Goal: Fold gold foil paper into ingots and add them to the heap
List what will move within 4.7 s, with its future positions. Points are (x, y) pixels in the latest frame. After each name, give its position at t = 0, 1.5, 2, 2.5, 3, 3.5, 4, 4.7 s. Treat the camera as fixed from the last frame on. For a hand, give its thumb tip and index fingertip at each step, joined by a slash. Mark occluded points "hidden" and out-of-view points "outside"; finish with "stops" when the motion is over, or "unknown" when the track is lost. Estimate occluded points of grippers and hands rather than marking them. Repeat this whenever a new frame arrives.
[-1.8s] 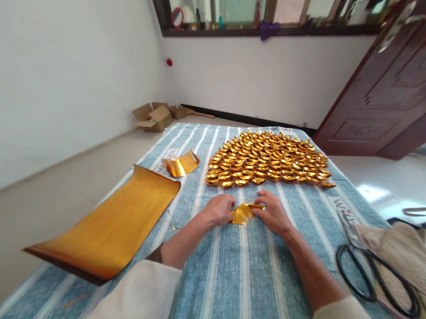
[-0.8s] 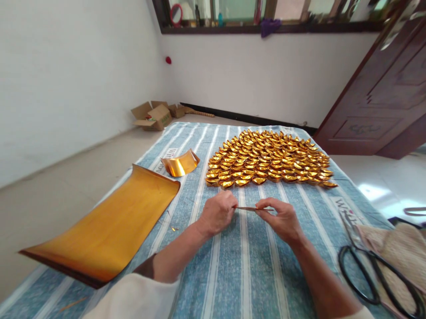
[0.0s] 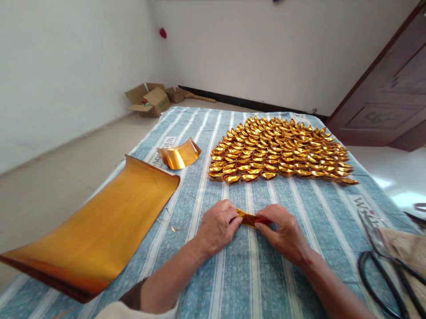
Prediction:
left hand: (240, 218)/(239, 225) (240, 214)/(238, 223) (239, 214)/(238, 222) (239, 213)/(238, 222) (238, 214)/(235, 221) (238, 215)/(231, 222) (239, 218)/(227, 218) (237, 223)/(225, 217)
right hand: (257, 222)/(255, 224) (254, 229)/(254, 226) (254, 227)/(254, 228) (255, 228)/(254, 232) (252, 227)/(254, 232) stops

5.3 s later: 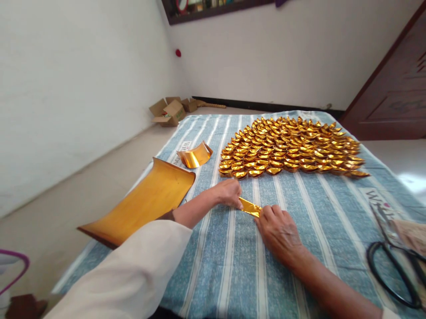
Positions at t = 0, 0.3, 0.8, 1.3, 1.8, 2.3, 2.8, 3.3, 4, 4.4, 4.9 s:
small folded gold foil piece: (250, 208) (253, 210) (259, 212) (259, 211) (259, 212) (256, 212) (255, 210) (256, 211) (260, 204) (250, 209) (252, 216)
left hand: (239, 208)/(234, 204) (248, 202)/(249, 207) (253, 212)/(256, 216) (257, 212)/(256, 214) (258, 213)/(256, 214) (250, 210)/(257, 213) (247, 209)/(255, 213) (249, 207)/(251, 204) (254, 200)/(255, 204) (249, 215)/(251, 218) (253, 220)/(253, 220)
right hand: (258, 217)/(260, 219) (258, 217)/(260, 219) (269, 218)/(265, 222) (261, 215)/(263, 218) (262, 215)/(265, 218) (263, 214)/(263, 216) (261, 215)/(262, 216) (262, 215)/(265, 212) (268, 211)/(266, 220) (253, 230)/(252, 234) (258, 230)/(257, 231)

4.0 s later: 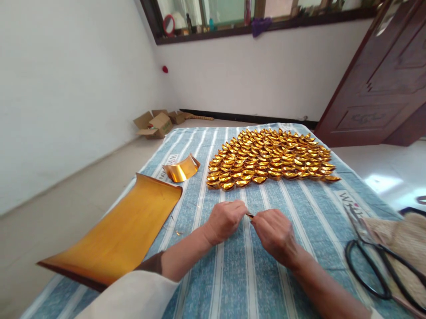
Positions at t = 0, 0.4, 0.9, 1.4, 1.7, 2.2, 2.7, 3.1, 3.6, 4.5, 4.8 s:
small folded gold foil piece: (249, 215) (239, 222) (242, 229) (242, 229) (242, 228) (241, 224) stops
left hand: (243, 212)/(244, 216) (239, 228)/(241, 231) (243, 232)/(243, 233) (243, 233)/(243, 232) (244, 236)/(243, 232) (243, 238)/(243, 233) (241, 237)/(243, 233) (240, 235)/(243, 233) (240, 235)/(243, 233) (239, 229)/(244, 230) (239, 228)/(244, 229)
right hand: (256, 222)/(255, 231) (243, 244)/(242, 247) (247, 243)/(247, 244) (251, 240)/(245, 241) (249, 238)/(246, 242) (247, 234)/(245, 237) (243, 235)/(242, 238) (241, 238)/(240, 239) (241, 232)/(247, 236) stops

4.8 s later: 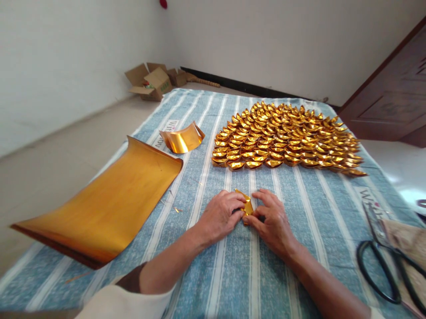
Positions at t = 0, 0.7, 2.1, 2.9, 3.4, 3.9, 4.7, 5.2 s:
small folded gold foil piece: (248, 206) (248, 207) (248, 210) (247, 210) (247, 204) (244, 201) stops
left hand: (244, 212)/(249, 214) (244, 211)/(248, 211) (243, 211)/(248, 211) (243, 212)/(248, 213) (237, 202)/(243, 199) (246, 204)/(244, 211) (247, 202)/(241, 208) (246, 200)/(244, 205)

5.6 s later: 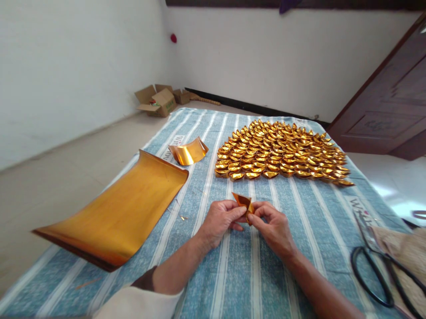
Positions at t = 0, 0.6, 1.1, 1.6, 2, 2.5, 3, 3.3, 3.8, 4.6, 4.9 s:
small folded gold foil piece: (245, 206) (246, 206) (245, 208) (245, 209) (243, 206) (244, 207) (250, 208) (256, 207) (249, 213) (247, 211) (247, 209)
left hand: (249, 209)/(249, 211) (250, 210)/(248, 215) (250, 209)/(244, 217) (250, 211)/(246, 214) (245, 207)/(241, 211) (245, 208)/(243, 212) (247, 209)/(251, 210) (252, 209)/(252, 208) (250, 217)/(252, 219) (242, 225)/(252, 217) (244, 225)/(252, 217)
right hand: (249, 215)/(254, 224) (246, 219)/(247, 224) (250, 218)/(247, 222) (249, 219)/(246, 222) (247, 220)/(250, 211) (248, 219)/(252, 224) (253, 217)/(252, 217) (259, 210)/(258, 202) (255, 223)/(249, 225) (250, 219)/(247, 221) (247, 215)/(249, 221)

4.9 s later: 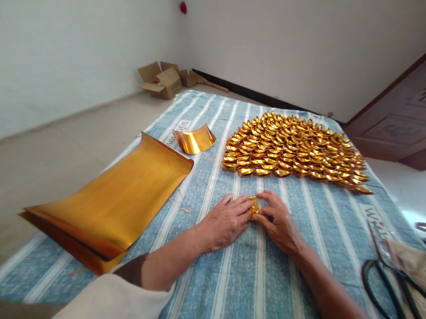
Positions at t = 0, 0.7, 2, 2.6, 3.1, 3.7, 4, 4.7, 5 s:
small folded gold foil piece: (254, 207) (253, 207) (251, 207) (250, 202) (254, 196) stops
left hand: (250, 224)/(259, 216) (243, 226)/(256, 215) (246, 227)/(252, 215) (244, 219)/(253, 206) (255, 209)/(254, 200) (258, 211)/(257, 204) (258, 211)/(257, 204) (260, 212)/(256, 204) (256, 205)/(251, 200)
right hand: (254, 213)/(255, 219) (252, 211)/(257, 219) (256, 206)/(257, 215) (251, 202)/(252, 207) (249, 196)/(251, 201) (251, 195)/(250, 199) stops

